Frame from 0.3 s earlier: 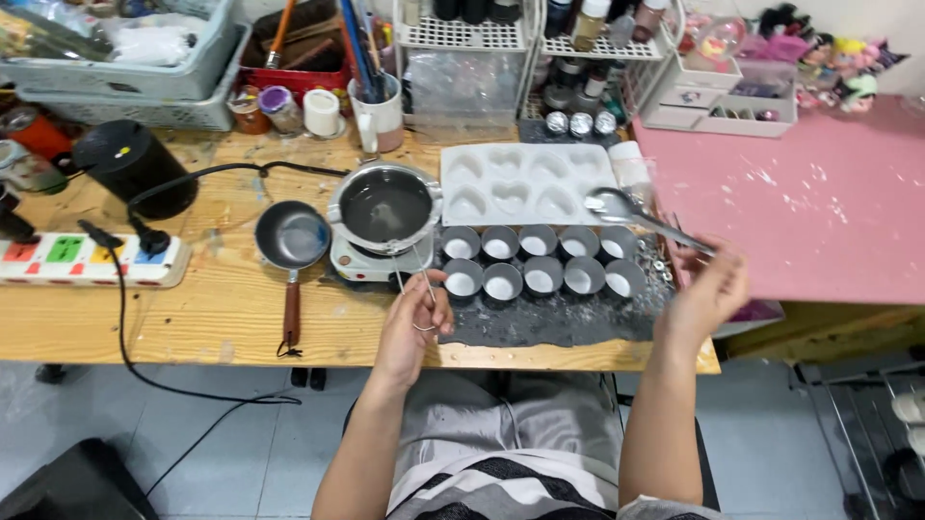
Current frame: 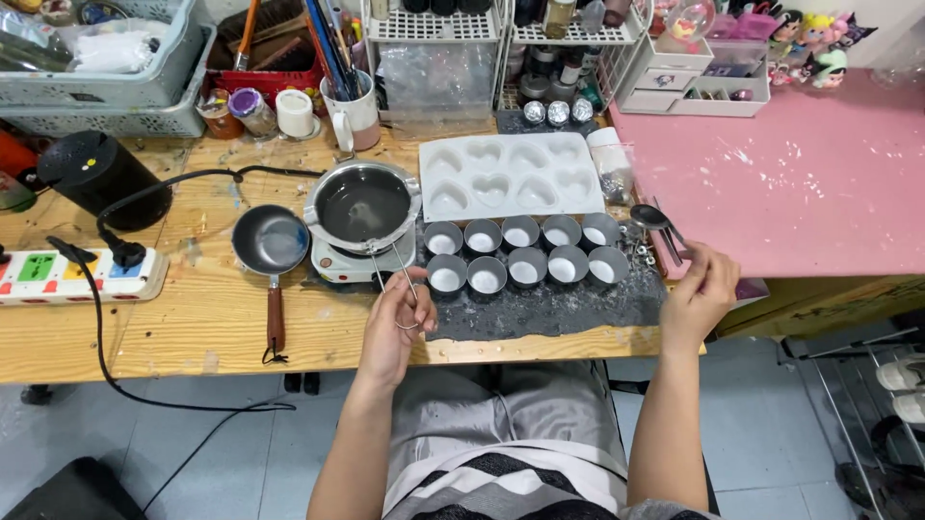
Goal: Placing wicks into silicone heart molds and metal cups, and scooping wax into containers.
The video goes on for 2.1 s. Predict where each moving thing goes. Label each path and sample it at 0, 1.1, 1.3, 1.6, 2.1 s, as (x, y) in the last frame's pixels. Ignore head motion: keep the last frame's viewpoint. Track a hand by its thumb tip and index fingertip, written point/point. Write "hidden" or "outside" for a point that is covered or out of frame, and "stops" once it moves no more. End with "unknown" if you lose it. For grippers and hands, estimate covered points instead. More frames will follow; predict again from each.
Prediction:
metal spoon: (668, 231) (385, 211) (390, 210) (391, 195) (398, 208)
right hand: (713, 251)/(695, 252) (431, 212)/(422, 215) (456, 199)/(443, 207) (439, 193)/(431, 198) (414, 187)/(410, 199)

